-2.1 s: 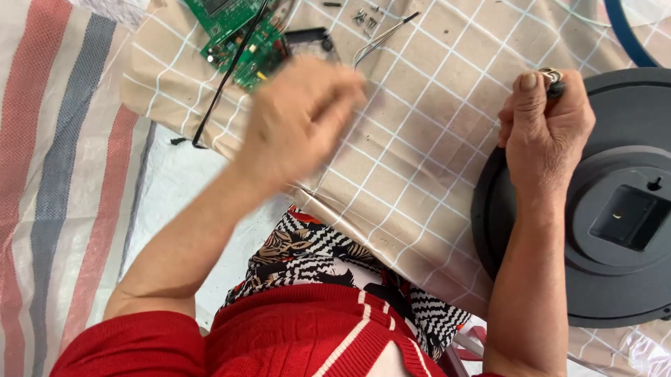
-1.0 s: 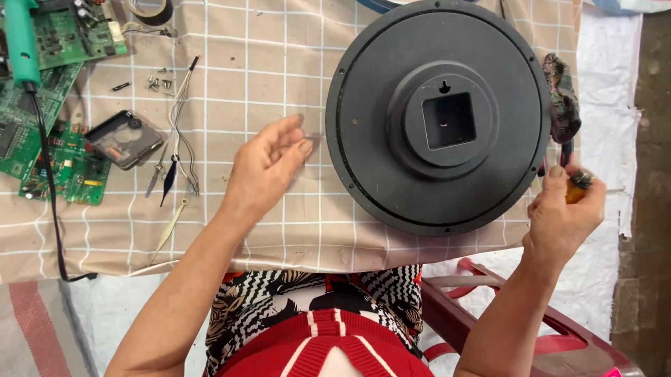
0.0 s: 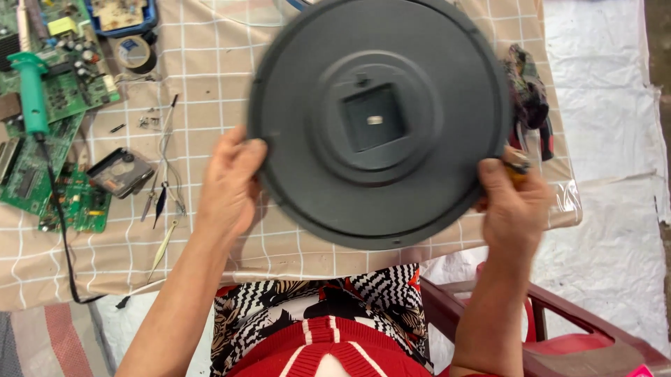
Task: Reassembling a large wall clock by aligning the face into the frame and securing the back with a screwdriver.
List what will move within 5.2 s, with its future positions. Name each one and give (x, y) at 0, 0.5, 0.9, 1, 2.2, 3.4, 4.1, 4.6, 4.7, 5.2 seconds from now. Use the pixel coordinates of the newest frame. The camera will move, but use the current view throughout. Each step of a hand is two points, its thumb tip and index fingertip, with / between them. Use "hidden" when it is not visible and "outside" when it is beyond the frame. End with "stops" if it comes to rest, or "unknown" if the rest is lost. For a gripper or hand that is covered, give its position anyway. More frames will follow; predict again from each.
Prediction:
round black clock body with white dial: (377, 121) (243, 144) (291, 148) (295, 141) (297, 126) stops
blue clock frame ring: (299, 3) (299, 3) (299, 3) (299, 3) (299, 3) (467, 20) (298, 112) (287, 121) (290, 122) (296, 120)
yellow lighter: (515, 170) (392, 167) (420, 149) (422, 146) hidden (515, 174) stops
left hand: (260, 146)/(251, 128) (128, 187)/(148, 177) (203, 179)/(214, 171) (210, 169)/(218, 161) (236, 166)/(208, 142) (195, 170)/(180, 143) (190, 169)/(176, 142) (187, 170)/(174, 143) (190, 168)/(176, 143) (208, 166)/(173, 141)
right hand: (488, 161)/(495, 153) (367, 166)/(370, 164) (400, 146)/(403, 151) (402, 145)/(406, 148) (494, 85)/(495, 68) (564, 146)/(562, 135) (432, 163)/(416, 169) (400, 172)/(411, 145) (401, 178)/(413, 154) (403, 167)/(417, 151)

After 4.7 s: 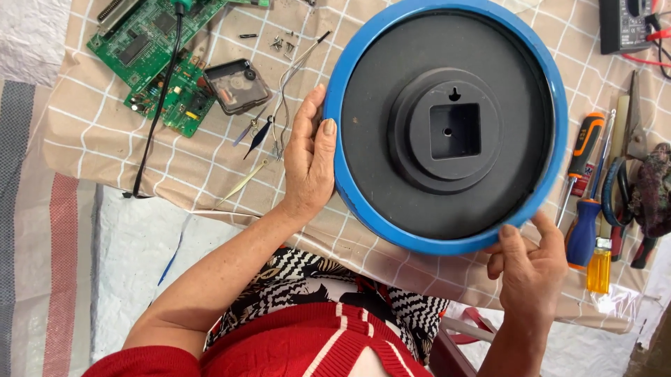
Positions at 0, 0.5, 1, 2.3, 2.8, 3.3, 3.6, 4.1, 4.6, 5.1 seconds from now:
round black clock body with white dial: (445, 131) (445, 131) (445, 131) (445, 147) (437, 141) (245, 3) (219, 15) (448, 101) (460, 161) (453, 147)
blue clock frame ring: (446, 126) (446, 123) (447, 127) (455, 160) (592, 193) outside (483, 134) (468, 134) (454, 134) (454, 134)
left hand: (328, 125)/(318, 90) (337, 129)/(318, 87) (336, 131)/(312, 86) (316, 93)/(353, 111) (351, 121)/(370, 122) (63, 74)/outside (42, 83)/outside (306, 113)/(337, 99) (387, 155)/(343, 113) (368, 140)/(338, 147)
right hand: (509, 227)/(527, 208) (511, 216)/(527, 205) (505, 220)/(530, 204) (550, 227)/(552, 221) outside (643, 348)/(645, 327) (480, 257)/(479, 248) (614, 243)/(568, 203) (565, 216)/(553, 213) (553, 194)/(547, 203)

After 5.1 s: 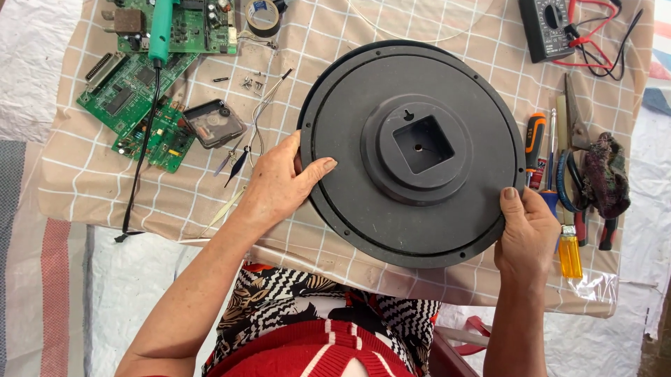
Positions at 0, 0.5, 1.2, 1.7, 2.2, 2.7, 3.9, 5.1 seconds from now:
round black clock body with white dial: (414, 157) (408, 151) (408, 146) (408, 144) (403, 142) (406, 142) (406, 141) (411, 129)
left hand: (332, 158)/(306, 167) (328, 156)/(301, 133) (311, 158)/(298, 124) (319, 157)/(307, 134) (314, 155)/(302, 140) (318, 145)/(303, 132) (309, 148)/(299, 130) (336, 116)/(324, 121)
right hand: (508, 189)/(504, 198) (499, 186)/(522, 181) (495, 183)/(509, 180) (492, 183)/(508, 173) (484, 185)/(505, 175) (485, 179)/(504, 176) (490, 183)/(505, 176) (491, 185)/(508, 178)

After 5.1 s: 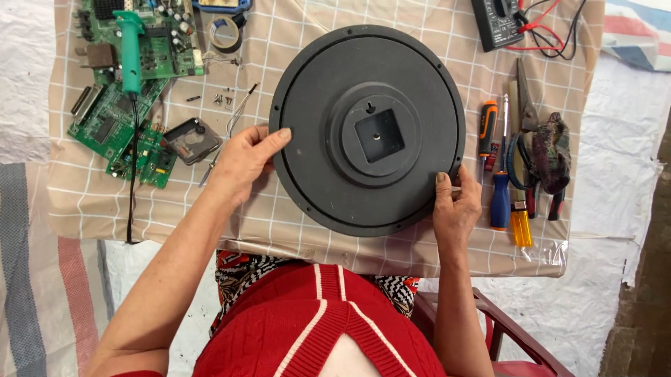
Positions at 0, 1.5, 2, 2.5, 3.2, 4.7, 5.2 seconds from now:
round black clock body with white dial: (367, 132) (406, 145) (369, 154) stops
blue clock frame ring: hidden (410, 136) (371, 150) (385, 136) (626, 86) (525, 61) (525, 61)
clear round glass cover: (362, 8) (362, 8) (362, 8) (362, 8) (362, 8) outside outside
left hand: (293, 132)/(286, 135) (310, 159)/(285, 125) (288, 155)/(272, 138) (278, 117)/(271, 95) outside outside unknown
right hand: (445, 174)/(461, 166) (448, 216)/(460, 198) (427, 200)/(455, 187) (456, 202)/(462, 196) (591, 182)/(585, 187) (394, 32)/(416, 20) (404, 26)/(420, 2)

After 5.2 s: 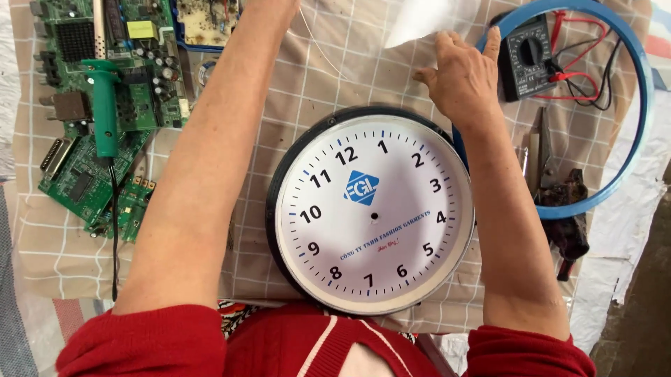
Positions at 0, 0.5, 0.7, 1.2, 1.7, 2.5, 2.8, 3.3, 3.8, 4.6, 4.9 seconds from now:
blue clock frame ring: (556, 108) (556, 108) (556, 108) (556, 108) (556, 108) (556, 108) (556, 108) (556, 108) (556, 108) (550, 106) (599, 111)
clear round glass cover: (383, 26) (381, 131) (380, 201) (383, 226) (381, 219) (376, 221) (376, 219) (376, 219) (377, 220) (372, 224) (372, 224)
right hand: (418, 69)/(438, 43) (527, 166)/(517, 141) (496, 254)/(493, 231) (462, 272)/(470, 259) (454, 256)/(469, 246) (452, 254)/(469, 243) (451, 256)/(470, 243) (447, 257)/(469, 243) (446, 254)/(468, 242) (516, 213)/(523, 188) (534, 235)/(537, 214)

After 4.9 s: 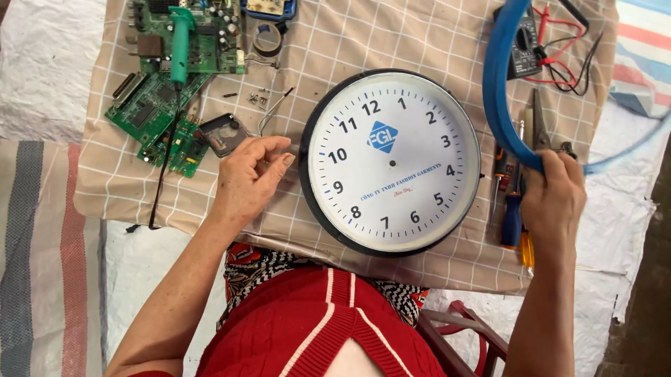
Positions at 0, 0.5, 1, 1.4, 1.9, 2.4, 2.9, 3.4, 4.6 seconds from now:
blue clock frame ring: (582, 79) (411, 141) (394, 157) (395, 158) (396, 157) (395, 156) (395, 157) (394, 169) (403, 164)
left hand: (289, 158)/(288, 141) (286, 143)/(291, 127) (307, 163)/(293, 135) (309, 165)/(296, 137) (313, 164)/(296, 141) (324, 166)/(304, 136) (336, 174)/(310, 152) (333, 164)/(319, 140) (339, 189)/(328, 173)
right hand: (533, 172)/(535, 155) (414, 257)/(414, 236) (397, 264)/(398, 242) (395, 267)/(397, 243) (477, 227)/(481, 216) (481, 203)/(479, 202) (476, 193)/(472, 191) (457, 215)/(455, 206) (452, 223)/(452, 206)

